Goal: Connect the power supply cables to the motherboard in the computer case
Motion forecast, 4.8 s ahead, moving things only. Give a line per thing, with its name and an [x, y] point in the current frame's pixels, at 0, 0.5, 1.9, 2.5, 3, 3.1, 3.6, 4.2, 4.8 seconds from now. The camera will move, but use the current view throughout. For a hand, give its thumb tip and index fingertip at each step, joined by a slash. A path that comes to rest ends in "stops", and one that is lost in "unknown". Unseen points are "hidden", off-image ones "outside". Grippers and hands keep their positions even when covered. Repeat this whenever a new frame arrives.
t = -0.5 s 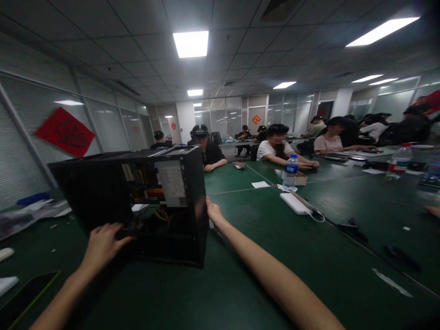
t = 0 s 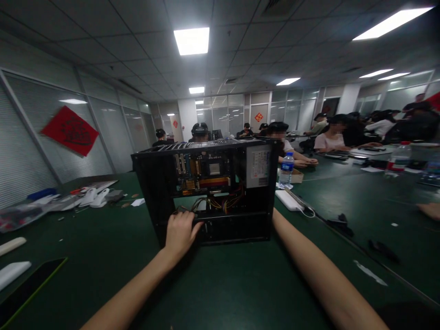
multicolored power cable bundle with connector: [223, 202] [223, 202] [221, 201] [227, 200] [224, 200] [224, 200] [222, 194] [237, 186] [230, 207]
left hand: [200, 220]/[193, 222] [206, 220]/[200, 222] [217, 204]/[217, 204] [219, 212]/[222, 204] [215, 202]/[216, 203] [215, 201]/[216, 202] [216, 188]/[216, 190] [230, 189]/[229, 175] [234, 226]/[235, 183]

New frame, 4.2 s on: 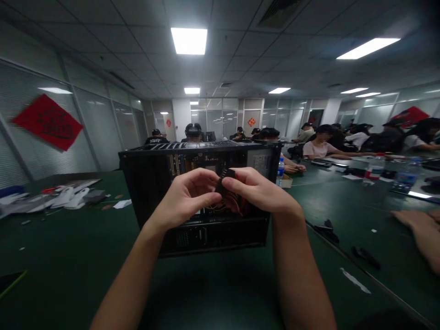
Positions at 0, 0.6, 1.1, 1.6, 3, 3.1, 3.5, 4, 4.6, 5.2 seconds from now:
multicolored power cable bundle with connector: [230, 192] [224, 221] [221, 224] [248, 212] [231, 214] [230, 213] [230, 217] [224, 210] [221, 208] [220, 209]
left hand: [222, 197]/[221, 180] [225, 239]/[228, 190] [203, 200]/[195, 201] [208, 216]/[209, 214] [216, 211]/[217, 208] [216, 212]/[216, 209] [216, 216]/[223, 190] [211, 215]/[219, 188] [209, 215]/[216, 188] [207, 213]/[214, 186]
right hand: [219, 181]/[223, 195] [210, 218]/[219, 230] [220, 228]/[200, 210] [252, 199]/[228, 180] [222, 198]/[207, 190] [221, 199]/[206, 191] [219, 205]/[202, 186] [219, 207]/[206, 173] [213, 215]/[197, 176] [212, 215]/[195, 178]

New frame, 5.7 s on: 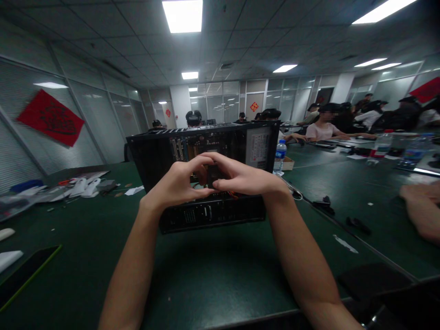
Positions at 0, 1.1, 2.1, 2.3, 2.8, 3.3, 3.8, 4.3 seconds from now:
multicolored power cable bundle with connector: [219, 181] [213, 176] [210, 178] [219, 177] [219, 185] [215, 185] stops
left hand: [209, 190]/[214, 165] [208, 188]/[213, 163] [202, 170]/[199, 153] [208, 169]/[208, 163] [211, 175]/[213, 169] unknown
right hand: [213, 188]/[195, 162] [211, 185]/[193, 153] [200, 163]/[200, 147] [221, 163]/[215, 149] [224, 177]/[214, 165] [223, 177]/[220, 177] [222, 182]/[219, 179] [221, 183]/[218, 181]

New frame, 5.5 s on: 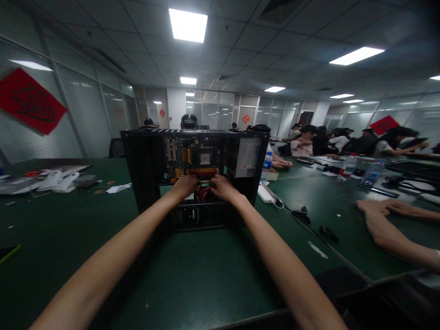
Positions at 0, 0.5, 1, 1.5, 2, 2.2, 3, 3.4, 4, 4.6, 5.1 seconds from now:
black open computer case: [196, 179] [196, 179] [196, 179] [196, 179] [196, 179] [196, 179] [196, 179] [196, 179] [202, 180] [196, 187] [194, 188]
left hand: [198, 185]/[199, 185] [198, 184]/[198, 185] [198, 184]/[198, 185] [198, 185]/[198, 186] [198, 184]/[199, 187] [199, 184]/[199, 188] [198, 185]/[199, 188] [196, 183]/[197, 187] [188, 202]/[180, 208] [188, 208]/[180, 210] [188, 208]/[180, 210]
right hand: [212, 189]/[210, 187] [212, 189]/[209, 186] [208, 186]/[206, 186] [207, 185]/[204, 185] [206, 185]/[203, 184] [210, 185]/[208, 184] [210, 184]/[210, 185] [211, 184]/[209, 186] [213, 206]/[224, 206] stops

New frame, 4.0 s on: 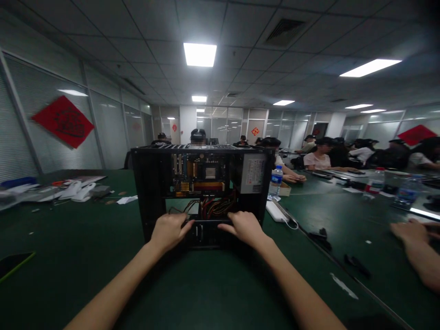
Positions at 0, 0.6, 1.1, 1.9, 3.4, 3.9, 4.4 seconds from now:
right hand: [219, 223]/[231, 223] [219, 223]/[232, 220] [218, 223]/[232, 220] [218, 223]/[234, 219] [232, 218]/[234, 219] [231, 223]/[232, 219] [231, 223]/[232, 219]

